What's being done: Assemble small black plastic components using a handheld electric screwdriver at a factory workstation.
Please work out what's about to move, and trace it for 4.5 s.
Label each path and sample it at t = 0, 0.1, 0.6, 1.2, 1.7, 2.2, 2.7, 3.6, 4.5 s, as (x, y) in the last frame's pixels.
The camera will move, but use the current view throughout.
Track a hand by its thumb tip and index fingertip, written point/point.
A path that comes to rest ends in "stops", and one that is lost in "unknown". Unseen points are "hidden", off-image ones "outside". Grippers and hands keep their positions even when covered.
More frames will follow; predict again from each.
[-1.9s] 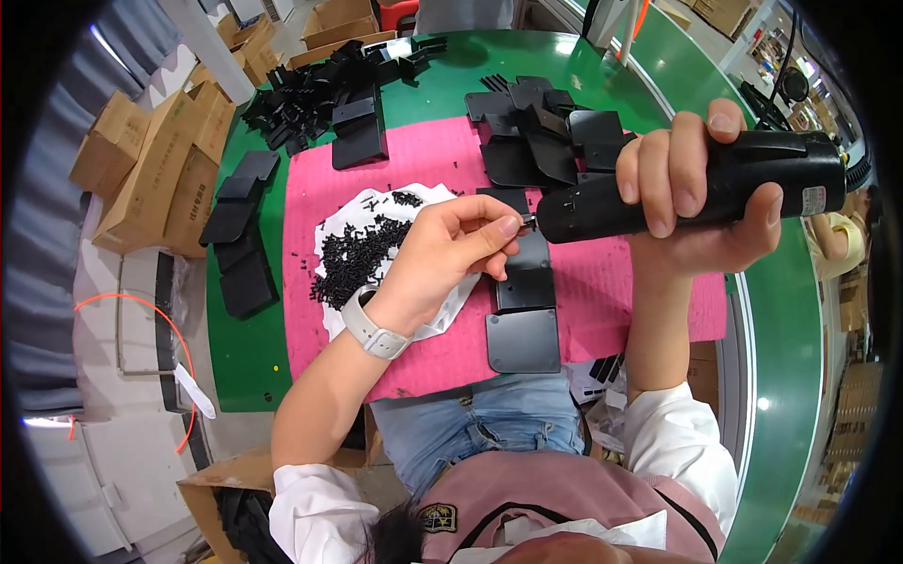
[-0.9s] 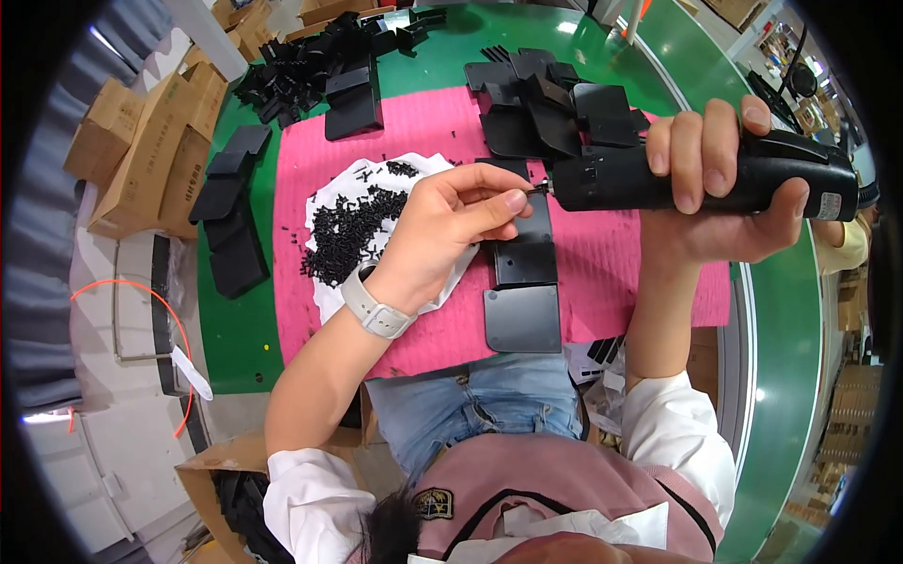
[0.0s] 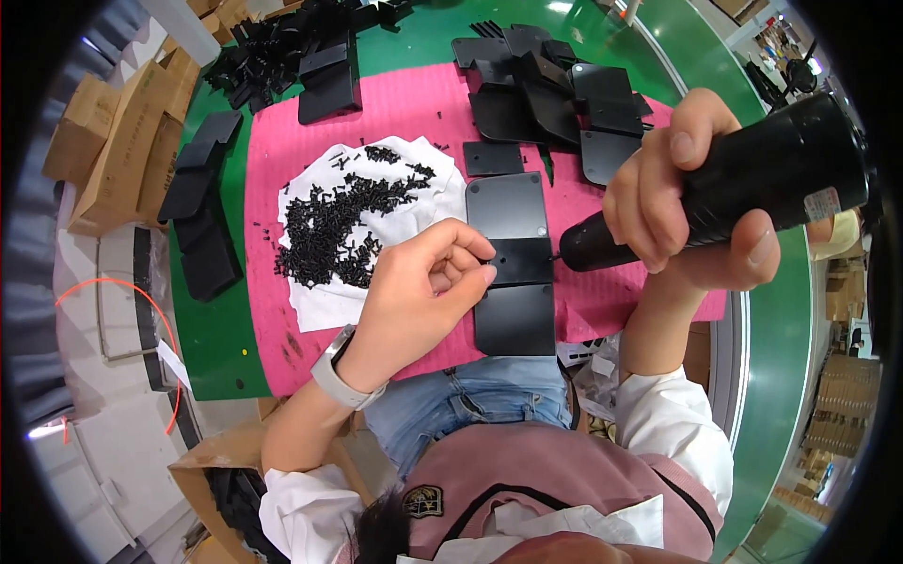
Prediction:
black electric screwdriver: (713, 190) (713, 196) (714, 208) (726, 199) (696, 211) (696, 204) (672, 165) (713, 201) (629, 139)
black plastic folding stand: (514, 262) (514, 262) (514, 262) (514, 262) (514, 262) (514, 262) (515, 265) (521, 263) (408, 353)
left hand: (489, 275)/(487, 260) (490, 271)/(485, 263) (492, 270)/(484, 264) (496, 267)/(491, 259) (494, 268)/(493, 240) (492, 259)/(472, 220) (495, 261)/(478, 237) (514, 268)/(474, 213) (437, 374)/(292, 295)
right hand: (775, 238)/(680, 125) (759, 251)/(678, 141) (689, 288)/(642, 172) (829, 242)/(761, 135) (823, 261)/(776, 155) (817, 234)/(732, 126) (620, 243)/(569, 152) (803, 272)/(726, 158) (463, 385)/(454, 319)

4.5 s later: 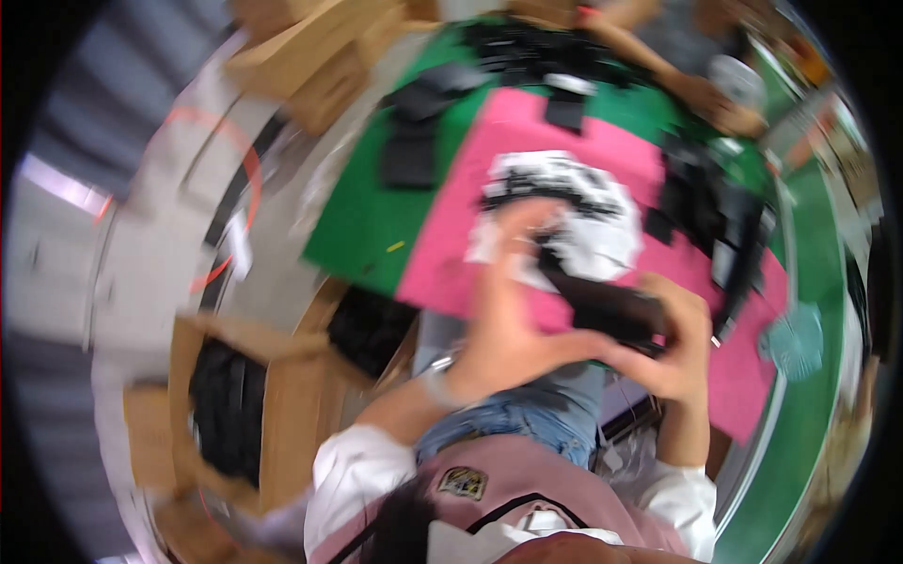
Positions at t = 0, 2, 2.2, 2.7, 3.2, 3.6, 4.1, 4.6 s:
black electric screwdriver: (742, 261) (742, 261) (742, 261) (801, 252) (813, 288) (805, 281) (815, 275) (809, 274)
left hand: (611, 328)/(559, 213) (633, 204)/(632, 198) (642, 170)/(639, 164) (666, 232)/(664, 241) (662, 271)/(659, 267) (656, 281)/(655, 272) (644, 285)/(629, 233) (642, 291)/(629, 241)
right hand: (604, 356)/(627, 303) (621, 361)/(651, 314) (738, 282)/(772, 266) (823, 236)/(792, 185) (858, 333)/(845, 246) (847, 307)/(828, 239) (830, 285)/(791, 227) (800, 287)/(771, 258)

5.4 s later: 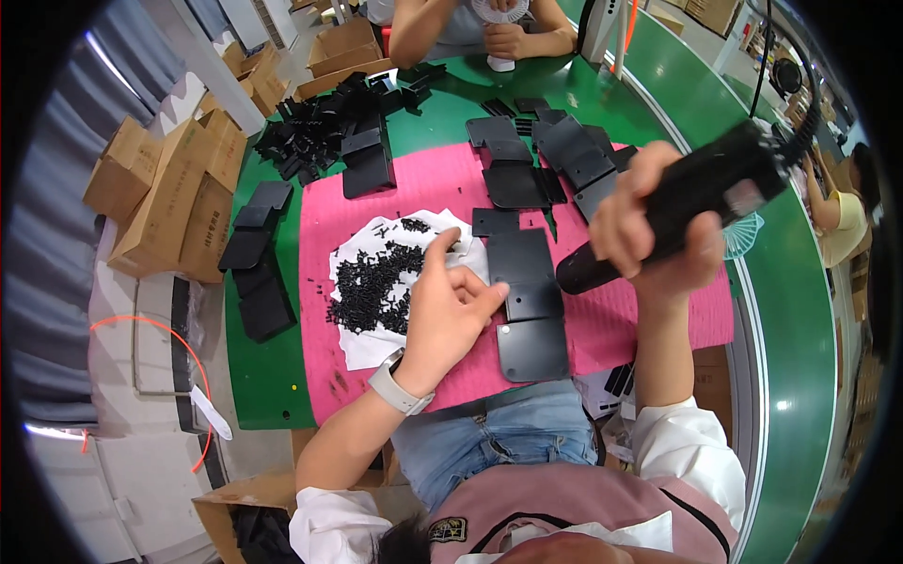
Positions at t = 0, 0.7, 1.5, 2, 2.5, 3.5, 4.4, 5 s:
black electric screwdriver: (674, 204) (663, 238) (613, 223) (601, 211) (711, 311) (671, 235) (727, 365) (707, 323)
black plastic folding stand: (529, 302) (525, 313) (529, 308) (531, 310) (387, 315) hidden hidden hidden
black plastic folding stand: (365, 157) (365, 157) (365, 157) (365, 157) (365, 157) (367, 158) (512, 305) (516, 310)
left hand: (503, 294)/(470, 245) (517, 293)/(524, 282) (516, 302)/(499, 287) (515, 302)/(501, 288) (370, 321)/(347, 290) (369, 153)/(336, 156) (485, 302)/(491, 268) (404, 240)/(399, 241)
right hand: (720, 229)/(634, 173) (781, 239)/(704, 167) (612, 261)/(556, 206) (560, 263)/(537, 222) (810, 345)/(771, 260) (711, 224)/(661, 198) (774, 403)/(749, 408) (740, 404)/(701, 370)

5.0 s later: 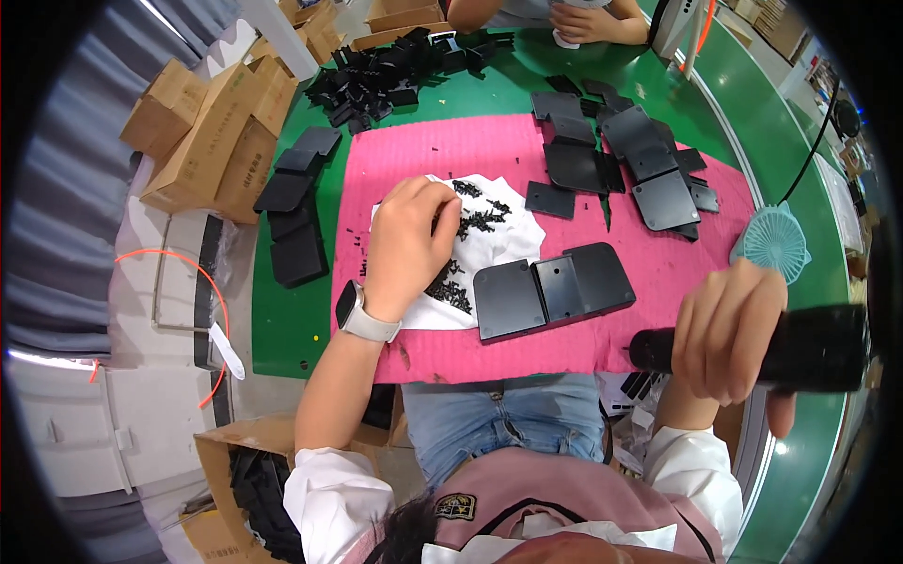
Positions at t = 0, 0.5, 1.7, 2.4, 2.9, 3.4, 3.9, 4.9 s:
black electric screwdriver: (748, 350) (748, 293) (730, 248) (722, 245) (716, 244) (732, 221) (706, 217) (670, 193)
left hand: (455, 203)/(449, 203) (512, 245)/(532, 255) (528, 225)/(533, 225) (530, 250)/(542, 244) (532, 256)/(543, 266) (541, 263)/(526, 249) (545, 275)/(524, 265) (542, 271)/(526, 263)
right hand: (762, 441)/(738, 398) (829, 401)/(808, 254) (820, 302)/(770, 193) (810, 299)/(766, 189) (805, 297)/(755, 187) (790, 248)/(696, 158) (664, 249)/(623, 186) (649, 267)/(600, 185)

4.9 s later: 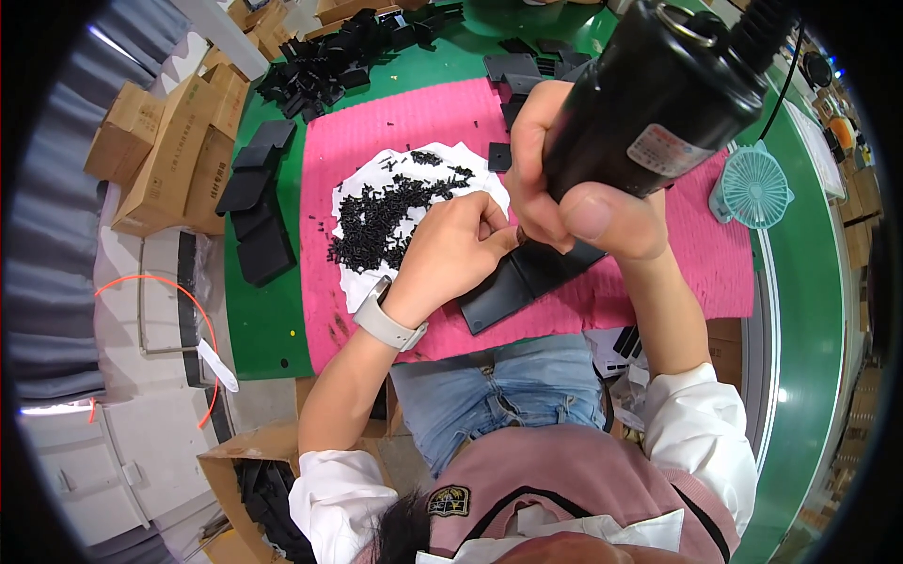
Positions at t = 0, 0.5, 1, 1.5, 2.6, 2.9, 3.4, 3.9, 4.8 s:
black electric screwdriver: (635, 120) (686, 154) (686, 175) (693, 171) (692, 195) (679, 192) (673, 218) (655, 268) hidden
black plastic folding stand: (536, 268) (536, 270) (536, 270) (536, 270) (536, 270) (536, 270) (540, 259) (536, 264) (229, 434)
left hand: (514, 234)/(496, 228) (535, 239)/(542, 206) (534, 242)/(539, 242) (538, 257)/(524, 242) (521, 242)/(522, 226) (530, 260)/(521, 222) (543, 297)/(540, 217) (546, 292)/(544, 224) (252, 431)/(236, 438)
right hand: (623, 198)/(557, 125) (784, 193)/(670, 101) (808, 228)/(725, 118) (817, 198)/(751, 112) (808, 241)/(742, 132) (809, 207)/(737, 109) (754, 343)/(650, 186) (665, 401)/(598, 287) unknown

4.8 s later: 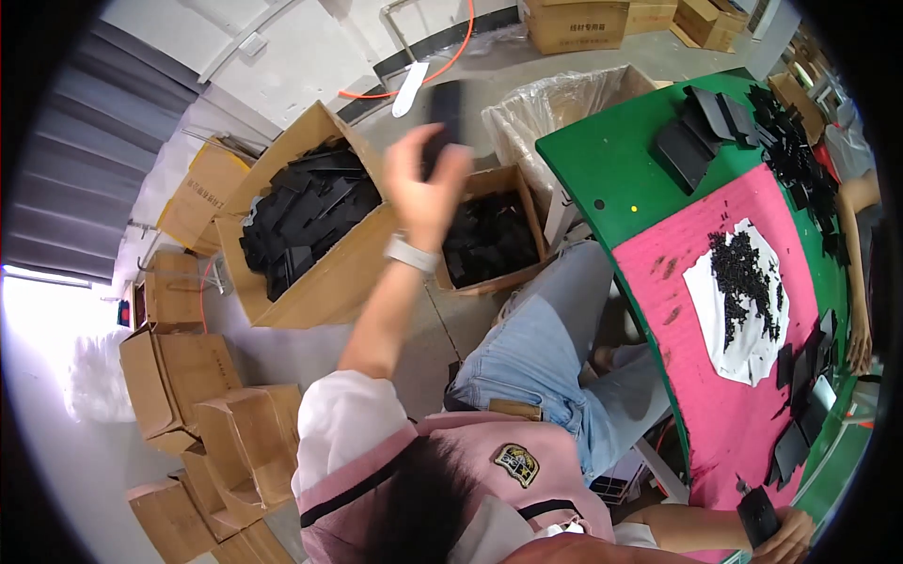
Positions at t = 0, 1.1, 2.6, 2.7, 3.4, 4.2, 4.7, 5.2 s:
black electric screwdriver: hidden (798, 511) outside (757, 563) hidden hidden hidden hidden
black plastic folding stand: (820, 365) (820, 365) (820, 365) (820, 365) (820, 365) (820, 365) (717, 419) (715, 419)
left hand: (465, 160)/(441, 141) (815, 333)/(832, 311) (795, 349)/(798, 347) (792, 351)/(796, 347) (784, 424)/(784, 419) (766, 442)/(772, 436) (750, 419)/(754, 390) (747, 420)/(751, 393)

